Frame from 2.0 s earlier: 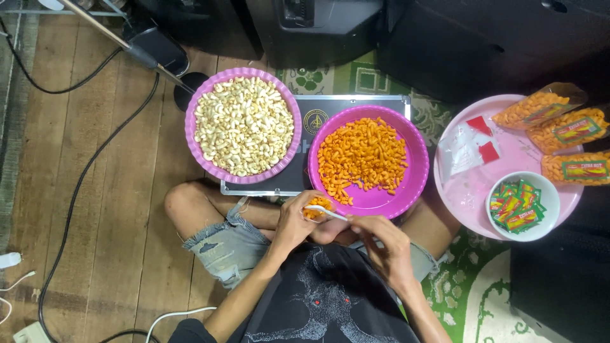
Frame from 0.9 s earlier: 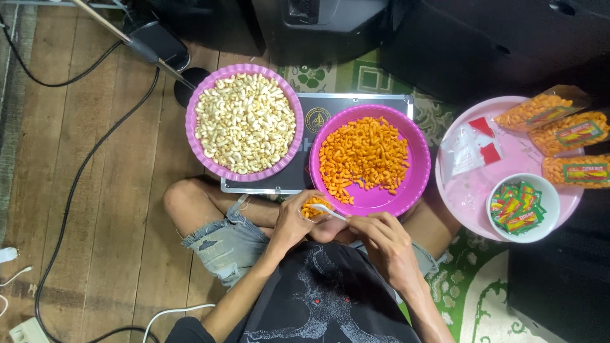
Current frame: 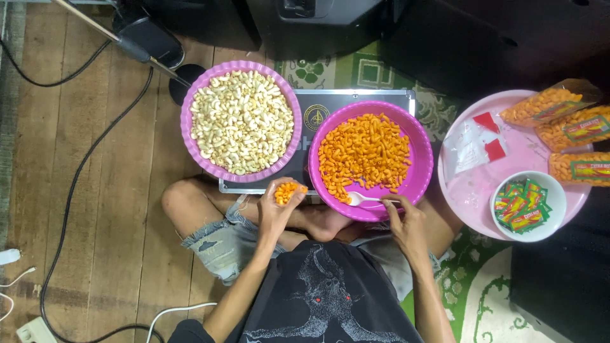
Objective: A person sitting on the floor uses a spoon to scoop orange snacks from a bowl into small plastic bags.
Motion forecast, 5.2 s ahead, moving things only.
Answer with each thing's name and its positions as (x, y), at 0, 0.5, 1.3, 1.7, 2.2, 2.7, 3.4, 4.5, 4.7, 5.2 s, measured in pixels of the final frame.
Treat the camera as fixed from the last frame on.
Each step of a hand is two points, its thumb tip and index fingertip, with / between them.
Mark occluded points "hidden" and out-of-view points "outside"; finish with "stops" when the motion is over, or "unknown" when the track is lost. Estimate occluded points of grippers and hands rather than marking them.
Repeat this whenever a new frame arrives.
white plastic spoon: (373, 199) (381, 196) (378, 198) (374, 198) (377, 200) (329, 218) (326, 221) (328, 216) (373, 193) (375, 200)
small clear bag of orange snacks: (289, 193) (291, 193) (293, 200) (293, 200) (309, 207) (311, 210) (312, 211) (309, 209) (294, 201) (288, 197)
left hand: (309, 196)/(296, 180) (310, 197)/(298, 182) (311, 203)/(299, 188) (311, 204)/(299, 188) (327, 215)/(316, 193) (329, 221)/(321, 199) (325, 222)/(318, 199) (323, 218)/(316, 197) (314, 205)/(302, 188) (309, 201)/(295, 188)
right hand: (387, 202)/(383, 200) (400, 202)/(397, 197) (396, 205)/(392, 198) (393, 201)/(390, 196) (401, 208)/(399, 201) (353, 245)/(347, 230) (349, 248)/(340, 230) (353, 235)/(344, 220) (396, 205)/(391, 202) (391, 205)/(386, 201)

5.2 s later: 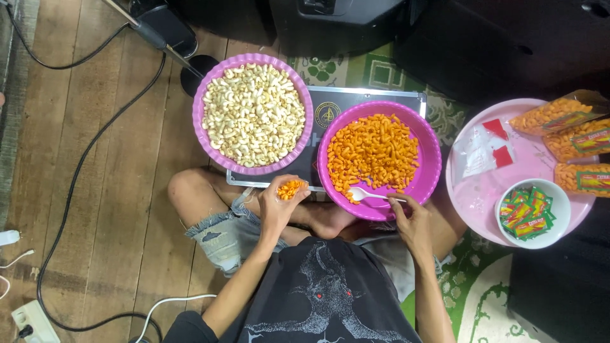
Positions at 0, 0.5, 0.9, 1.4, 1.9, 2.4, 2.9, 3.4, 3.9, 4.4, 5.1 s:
white plastic spoon: (376, 196) (376, 198) (385, 193) (332, 205) (378, 189) (375, 196) (385, 195) (347, 207) (343, 203) (378, 193) (380, 196)
small clear bag of orange snacks: (291, 190) (292, 189) (305, 195) (312, 198) (291, 186) (305, 196) (304, 193) (320, 200) (313, 200) (296, 202) (296, 198)
left hand: (311, 194)/(298, 181) (312, 194)/(298, 181) (322, 201)/(310, 185) (327, 205)/(321, 189) (311, 190)/(299, 177) (324, 203)/(314, 187) (321, 197)/(311, 181) (339, 207)/(328, 190) (329, 210)/(316, 191) (308, 210)/(304, 193) (302, 210)/(295, 185)
right hand: (392, 202)/(387, 198) (395, 202)/(391, 197) (405, 200)/(403, 195) (352, 221)/(343, 214) (399, 202)/(394, 198) (387, 202)/(383, 198) (405, 200)/(402, 195) (368, 234)/(360, 217) (368, 228)/(361, 212) (385, 192)/(407, 172) (314, 199)/(311, 193)

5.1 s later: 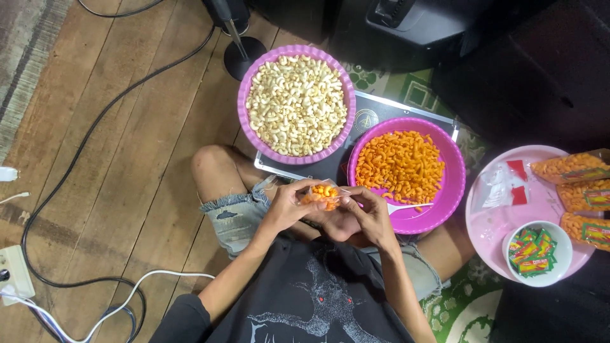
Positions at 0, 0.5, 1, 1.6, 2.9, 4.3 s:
small clear bag of orange snacks: (324, 195) (322, 193) (324, 189) (326, 181) stops
left hand: (329, 208)/(325, 183) (326, 201)/(325, 183) (321, 196)/(322, 182) (318, 190)/(321, 178) (307, 185)/(312, 183) (307, 183)/(311, 185)
right hand: (342, 200)/(339, 194) (331, 203)/(337, 180) (341, 192)/(344, 192) (342, 192)/(348, 193) (350, 190)/(347, 192) (349, 189)/(344, 185)

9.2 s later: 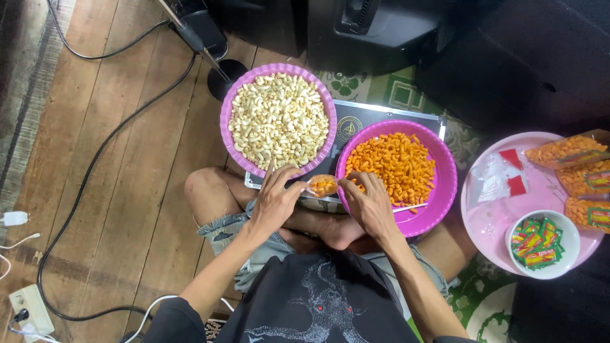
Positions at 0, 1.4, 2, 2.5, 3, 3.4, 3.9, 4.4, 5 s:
small clear bag of orange snacks: (322, 186) (317, 184) (317, 185) (314, 187) (317, 186) (316, 186) (316, 200) (336, 211) (350, 217)
left hand: (302, 187)/(305, 187) (298, 185)/(303, 185) (299, 185)/(302, 184) (295, 186)/(297, 185) (298, 190)/(300, 188) (297, 188)/(301, 186) (308, 196)/(313, 195) (320, 204)/(323, 202) (358, 245)/(354, 206)
right hand: (345, 187)/(339, 183) (342, 188)/(331, 181) (341, 187)/(335, 183) (337, 187)/(330, 183) (341, 187)/(335, 183) (340, 187)/(333, 183) (340, 196)/(335, 190) (336, 233)/(333, 207) (348, 244)/(349, 214)

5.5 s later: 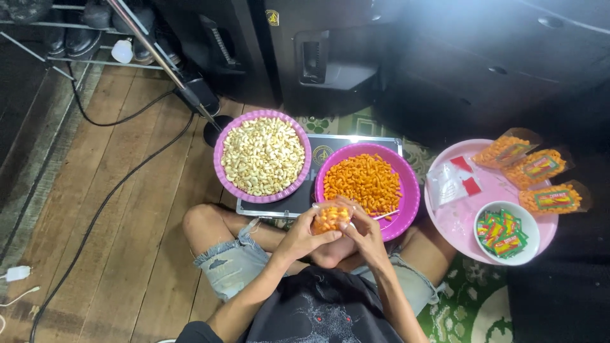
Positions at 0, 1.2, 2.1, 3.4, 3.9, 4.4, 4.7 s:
small clear bag of orange snacks: (332, 217) (330, 214) (323, 218) (314, 214) (313, 219) (308, 226) (310, 201)
left hand: (343, 239)/(339, 206) (337, 220)/(337, 205) (329, 225)/(330, 206) (311, 216)/(315, 208) (316, 218)/(313, 217) (308, 217)/(306, 219) (308, 214)/(306, 216)
right hand: (336, 225)/(334, 206) (345, 203)/(340, 199) (360, 194)/(356, 196) (325, 210)/(325, 205) (320, 211)/(319, 204) (324, 214)/(321, 210) (325, 218)/(322, 215)

